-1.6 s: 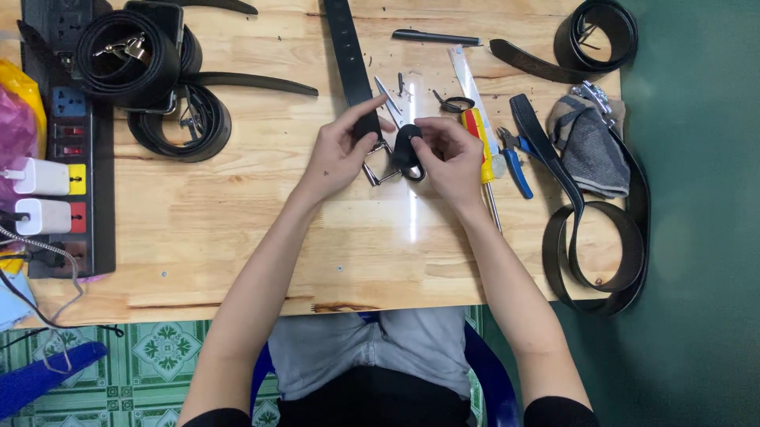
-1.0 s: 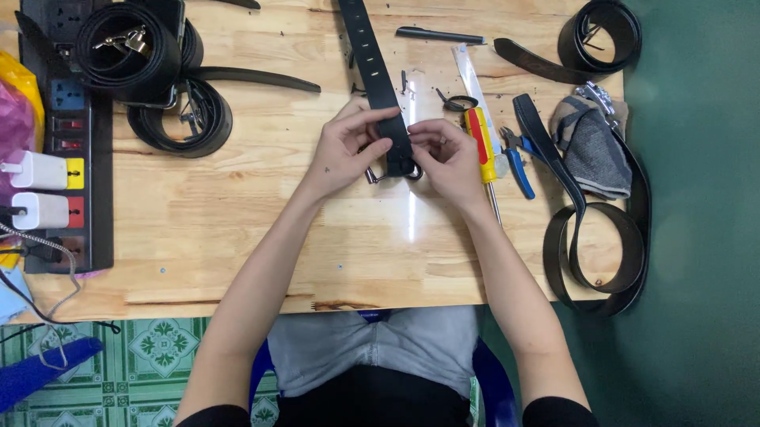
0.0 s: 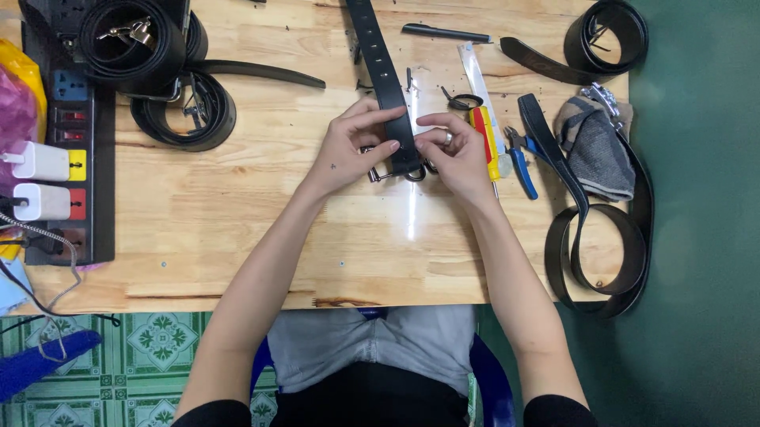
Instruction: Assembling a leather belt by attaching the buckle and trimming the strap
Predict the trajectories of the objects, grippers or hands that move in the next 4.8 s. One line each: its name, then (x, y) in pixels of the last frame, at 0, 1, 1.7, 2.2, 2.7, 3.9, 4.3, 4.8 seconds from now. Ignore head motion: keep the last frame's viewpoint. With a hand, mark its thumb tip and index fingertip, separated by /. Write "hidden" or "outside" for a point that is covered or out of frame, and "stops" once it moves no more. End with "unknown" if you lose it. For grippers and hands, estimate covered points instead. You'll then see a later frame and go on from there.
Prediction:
black leather belt strap with punched holes: (380, 69) (359, 60) (357, 56) (355, 57) (361, 61) (367, 59) (358, 58) (351, 60)
metal belt buckle: (381, 168) (381, 168) (380, 180) (374, 174) (426, 148) (425, 147) (399, 159) (393, 160)
left hand: (399, 146)/(403, 109) (381, 120)/(371, 93) (372, 111)/(378, 102) (366, 108)/(373, 98) (381, 120)/(385, 108) (379, 123)/(386, 114) (370, 125)/(380, 118) (355, 116)/(373, 115)
right hand: (418, 144)/(416, 119) (407, 140)/(413, 141) (375, 197)/(382, 180) (378, 187)/(386, 182) (450, 130)/(439, 149) (417, 150)/(424, 149) (393, 162)/(414, 156) (425, 133)/(439, 120)

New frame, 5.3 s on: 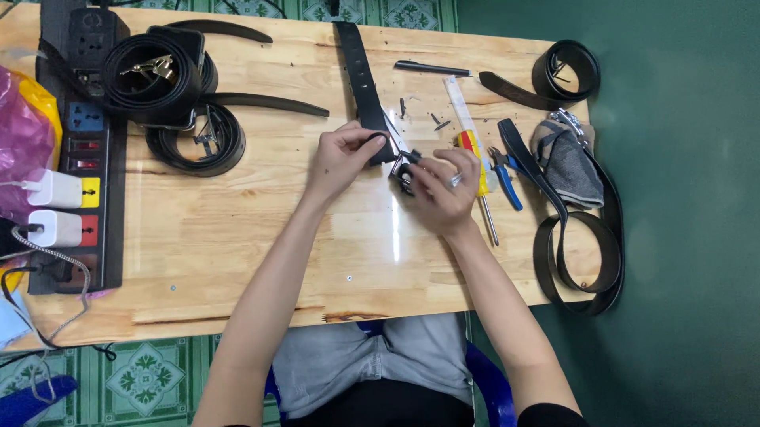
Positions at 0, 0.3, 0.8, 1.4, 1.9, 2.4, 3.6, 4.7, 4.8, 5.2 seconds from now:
black leather belt strap with punched holes: (362, 88) (360, 88) (365, 92) (368, 94) (366, 92) (376, 92) (381, 98) (391, 97) stops
small black leather keeper loop: (411, 157) (392, 171) (394, 169) (400, 178) (403, 160) (405, 155) (399, 146) (397, 125) stops
left hand: (384, 142)/(385, 133) (391, 141)/(384, 125) (397, 144)/(387, 132) (397, 146)/(387, 133) (390, 139)/(382, 128) (403, 146)/(396, 135) (399, 146)/(379, 123) (405, 159)/(397, 126) (400, 157)/(393, 134) (402, 162)/(398, 126)
right hand: (411, 165)/(407, 164) (386, 185)/(386, 193) (387, 184)/(386, 191) (390, 189)/(387, 194) (403, 168)/(413, 148) (406, 163)/(418, 145) (407, 168)/(422, 141) (414, 167)/(421, 150) stops

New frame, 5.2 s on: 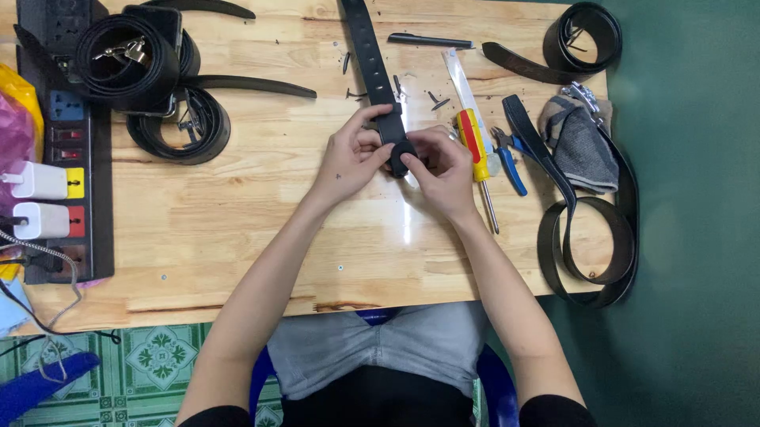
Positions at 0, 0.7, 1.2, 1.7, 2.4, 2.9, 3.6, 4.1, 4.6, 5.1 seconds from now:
black leather belt strap with punched holes: (374, 78) (375, 81) (358, 72) (339, 68) (358, 79) (358, 78) (356, 80) (355, 75) (357, 76) (366, 76)
metal belt buckle: (393, 159) (393, 159) (403, 152) (406, 135) (387, 139) (387, 146) (387, 144) (384, 149) (386, 154) (391, 160)
small black leather keeper loop: (389, 109) (387, 118) (364, 98) (344, 89) (366, 101) (365, 99) (363, 101) (362, 98) (364, 98) (379, 109)
left hand: (392, 146)/(387, 107) (392, 141)/(395, 131) (368, 123)/(374, 114) (349, 113)/(356, 106) (370, 123)/(380, 119) (368, 123)/(378, 117) (366, 123)/(377, 116) (365, 122)/(374, 114) (369, 119)/(372, 108) (387, 130)/(387, 116)
right hand: (400, 153)/(405, 138) (423, 159)/(410, 154) (409, 155)/(413, 147) (405, 155)/(418, 139) (394, 164)/(409, 142) (389, 169)/(404, 150) (389, 165)/(407, 145) (380, 169)/(404, 140) (374, 172)/(397, 128) (397, 150)/(412, 143)

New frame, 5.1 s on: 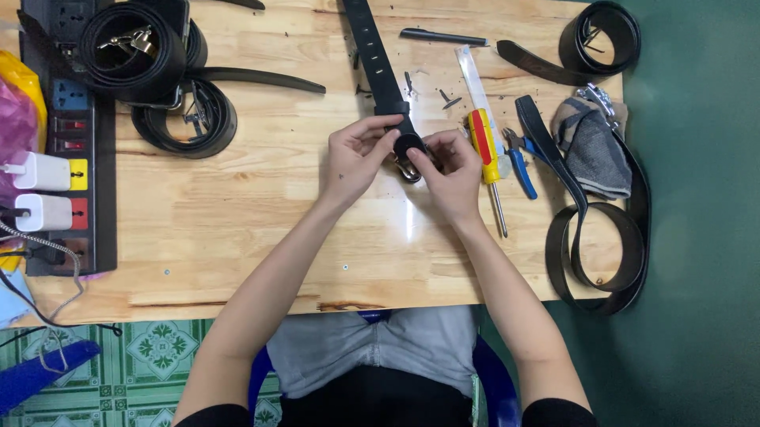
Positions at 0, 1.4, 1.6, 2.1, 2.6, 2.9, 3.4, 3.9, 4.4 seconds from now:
metal belt buckle: (407, 165) (411, 177) (410, 177) (391, 165) (382, 161) stops
small black leather keeper loop: (392, 108) (399, 116) (397, 115) (375, 97) stops
yellow and red screwdriver: (488, 161) (488, 161) (488, 161) (488, 161) (488, 161) (488, 161) (488, 161) (488, 161) (523, 158)
left hand: (399, 130)/(400, 115) (405, 146)/(406, 121) (404, 147)/(403, 121) (378, 127)/(376, 118) (367, 124)/(356, 120) (372, 123)/(362, 118) (373, 124)/(368, 119) (374, 125)/(371, 118) (375, 125)/(374, 116)
right hand: (408, 150)/(424, 144) (408, 149)/(409, 125) (404, 153)/(407, 126) (448, 133)/(448, 123) (521, 131)/(534, 113) (495, 121)/(496, 108) (481, 117)/(494, 106) (486, 118)/(492, 114) (440, 142)/(443, 128)

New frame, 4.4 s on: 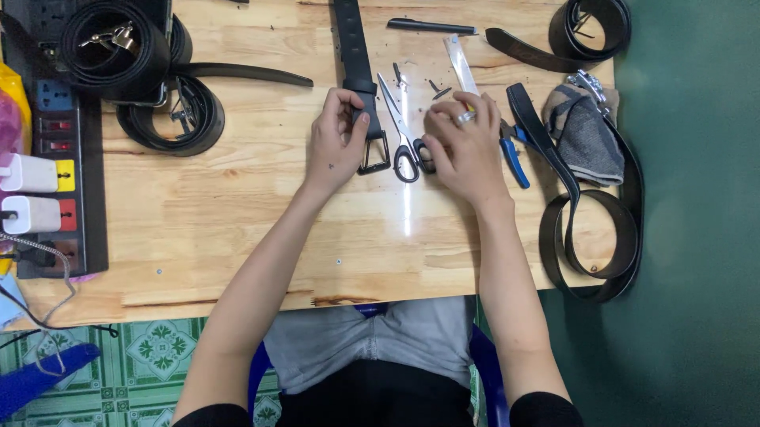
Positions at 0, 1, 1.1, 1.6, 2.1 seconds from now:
yellow and red screwdriver: (505, 145) (554, 137) (542, 127) (501, 109) (507, 107)
left hand: (362, 116)/(360, 108) (363, 118)/(364, 110) (363, 117)/(369, 112) (365, 115)/(380, 118) (364, 119)/(383, 120)
right hand: (428, 132)/(430, 117) (579, 125)/(606, 104) (583, 119)/(591, 107) (532, 105)/(563, 110) (536, 108)/(561, 107)

